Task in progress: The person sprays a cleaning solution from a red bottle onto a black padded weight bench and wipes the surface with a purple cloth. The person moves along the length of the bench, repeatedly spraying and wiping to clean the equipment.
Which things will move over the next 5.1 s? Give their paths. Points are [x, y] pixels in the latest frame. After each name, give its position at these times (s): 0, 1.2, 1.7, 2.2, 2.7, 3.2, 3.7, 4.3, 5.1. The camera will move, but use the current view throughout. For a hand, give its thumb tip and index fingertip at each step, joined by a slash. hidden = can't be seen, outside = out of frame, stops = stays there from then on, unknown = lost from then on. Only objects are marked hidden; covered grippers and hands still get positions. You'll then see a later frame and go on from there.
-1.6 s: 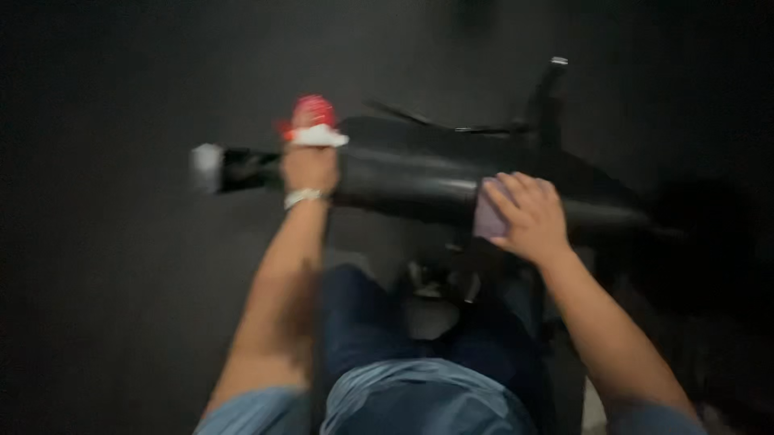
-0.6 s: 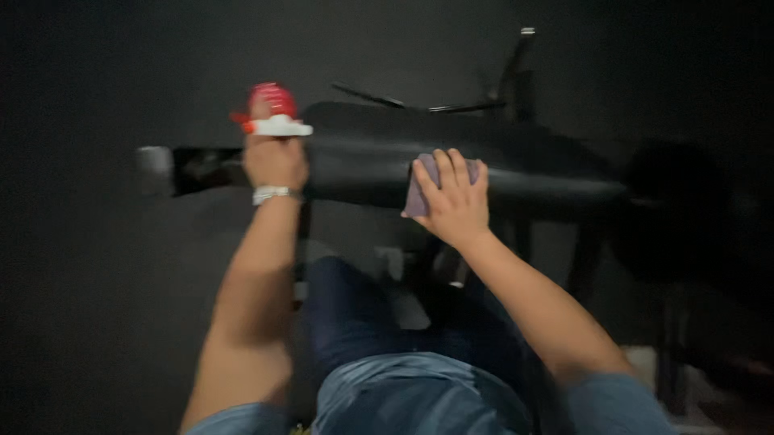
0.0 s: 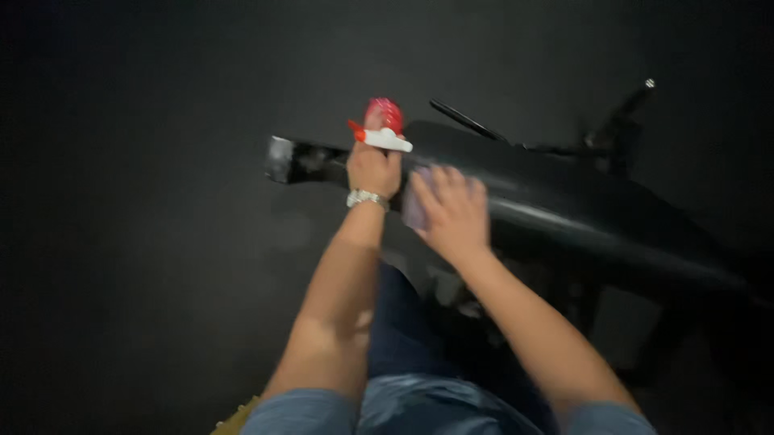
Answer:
purple cloth: [432, 199] [546, 246] [465, 206] [527, 238] [503, 202] [559, 252] [441, 203] [512, 230] [566, 245]
left hand: [404, 138]/[383, 114] [407, 141]/[393, 116] [408, 144]/[391, 123] [411, 142]/[395, 132] [410, 143]/[396, 137] [410, 141]/[396, 119] [406, 140]/[392, 118] [408, 141]/[399, 141] [416, 147]/[402, 142]
right hand: [418, 229]/[414, 174] [539, 272]/[548, 223] [458, 233]/[453, 182] [523, 270]/[518, 217] [488, 226]/[494, 175] [549, 291]/[548, 232] [437, 231]/[426, 181] [490, 246]/[514, 197] [548, 271]/[566, 216]

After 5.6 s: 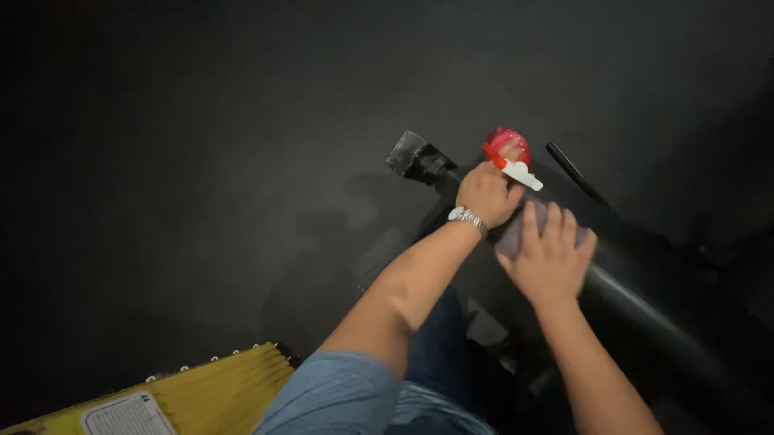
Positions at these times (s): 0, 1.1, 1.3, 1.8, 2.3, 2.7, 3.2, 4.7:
purple cloth: [533, 232] [538, 246] [533, 233] [699, 384] [550, 262] [581, 293] [654, 342] [566, 270]
left hand: [522, 181]/[521, 147] [532, 185]/[514, 171] [534, 184]/[516, 172] [529, 182]/[516, 172] [523, 184]/[519, 155] [523, 182]/[520, 152] [530, 182]/[522, 172] [521, 180]/[520, 146]
right hand: [501, 249]/[532, 205] [511, 267]/[535, 220] [506, 256]/[526, 205] [669, 395]/[725, 358] [527, 282]/[555, 234] [561, 321]/[588, 269] [625, 359]/[676, 311] [539, 288]/[579, 242]

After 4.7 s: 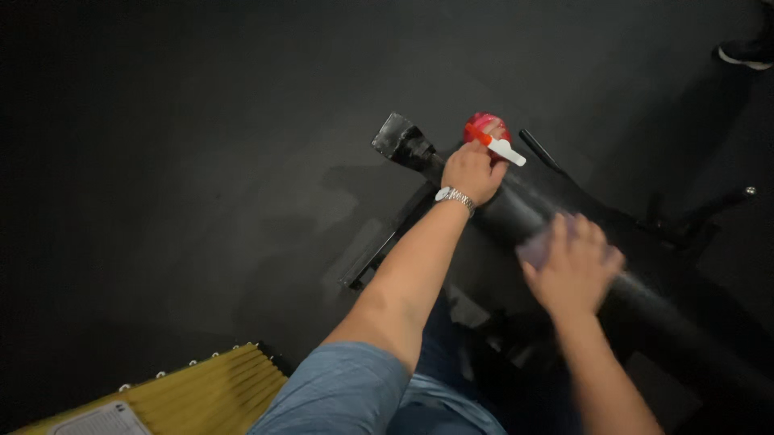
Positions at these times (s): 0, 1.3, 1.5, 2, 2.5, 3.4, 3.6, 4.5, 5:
purple cloth: [550, 245] [523, 225] [522, 226] [649, 324] [542, 227] [525, 218] [583, 274] [523, 226] [705, 374]
left hand: [504, 161]/[502, 129] [500, 161]/[499, 127] [503, 159]/[486, 162] [505, 157]/[504, 126] [498, 159]/[496, 129] [512, 159]/[492, 156] [498, 157]/[485, 149] [496, 154]/[493, 125] [513, 157]/[497, 152]
right hand: [525, 264]/[561, 217] [505, 251]/[514, 201] [508, 258]/[512, 202] [628, 356]/[655, 300] [524, 256]/[536, 203] [503, 246]/[524, 193] [569, 302]/[587, 253] [503, 247]/[522, 203] [676, 403]/[719, 350]

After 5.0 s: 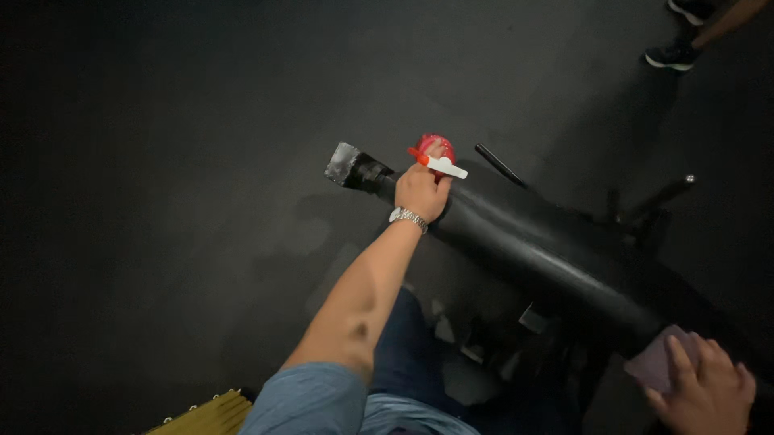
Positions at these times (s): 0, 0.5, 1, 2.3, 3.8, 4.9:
red spray bottle with white trigger head: [435, 156] [432, 155] [435, 159] [433, 154] [437, 150] [473, 157]
purple cloth: [663, 360] [484, 243] [610, 323] [554, 286] [616, 315] [603, 289]
left hand: [456, 176]/[443, 172] [451, 176]/[435, 179] [449, 178]/[442, 155] [454, 170]/[440, 169] [447, 169]/[435, 162] [484, 188]/[469, 165]
right hand: [643, 393]/[669, 335] [472, 266]/[478, 221] [599, 350]/[626, 302] [542, 312]/[564, 261] [585, 330]/[641, 294] [564, 288]/[617, 260]

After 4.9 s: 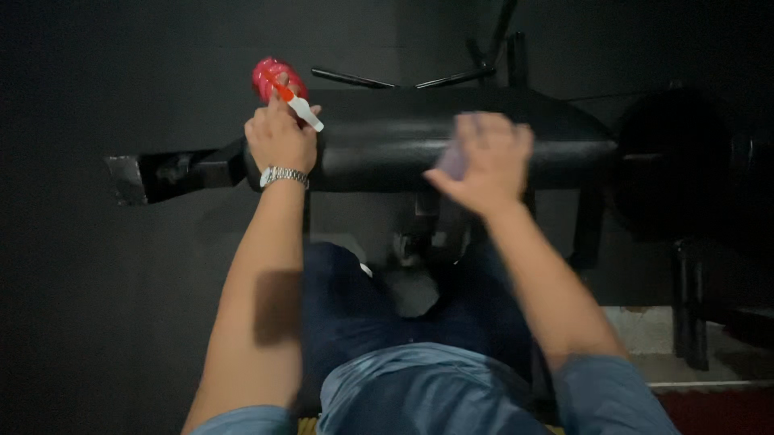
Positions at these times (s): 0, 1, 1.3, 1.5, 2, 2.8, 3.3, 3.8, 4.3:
purple cloth: [462, 151] [520, 156] [424, 154] [447, 159] [547, 139] [570, 135] [439, 162] [553, 151] [473, 123]
left hand: [316, 115]/[284, 100] [313, 107]/[286, 89] [305, 111]/[284, 93] [298, 113]/[279, 90] [304, 107]/[276, 94] [300, 111]/[273, 84] [299, 110]/[278, 86] [301, 108]/[287, 108] [304, 109]/[278, 81]
right hand: [432, 170]/[459, 116] [482, 169]/[518, 131] [388, 175]/[404, 131] [418, 184]/[433, 138] [512, 154]/[542, 118] [532, 149]/[564, 115] [405, 185]/[420, 143] [518, 168]/[552, 126] [445, 140]/[461, 103]

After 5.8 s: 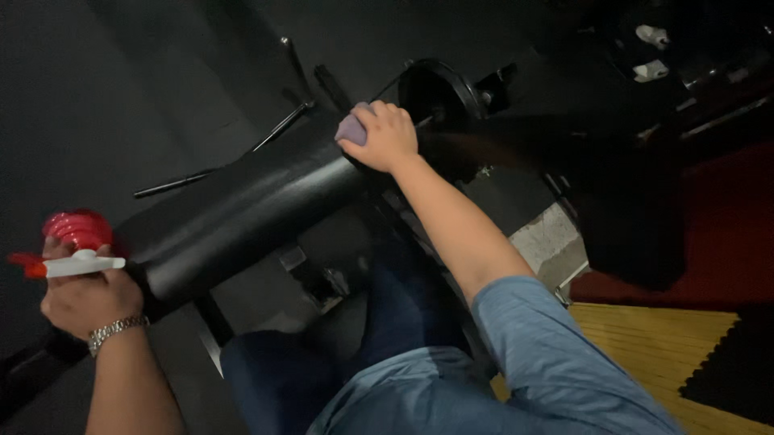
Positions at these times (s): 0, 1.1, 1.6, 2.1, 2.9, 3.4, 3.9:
purple cloth: [358, 127] [367, 133] [367, 143] [367, 148] [374, 158] [366, 139] [365, 143]
left hand: [105, 249]/[73, 246] [105, 250]/[69, 243] [100, 248]/[56, 245] [103, 246]/[55, 239] [101, 251]/[52, 243] [102, 254]/[58, 244] [100, 251]/[65, 249]
right hand: [340, 144]/[352, 113] [352, 151]/[360, 112] [353, 160]/[366, 121] [352, 169]/[363, 128] [356, 179]/[373, 139] [356, 158]/[359, 122] [353, 166]/[361, 124]

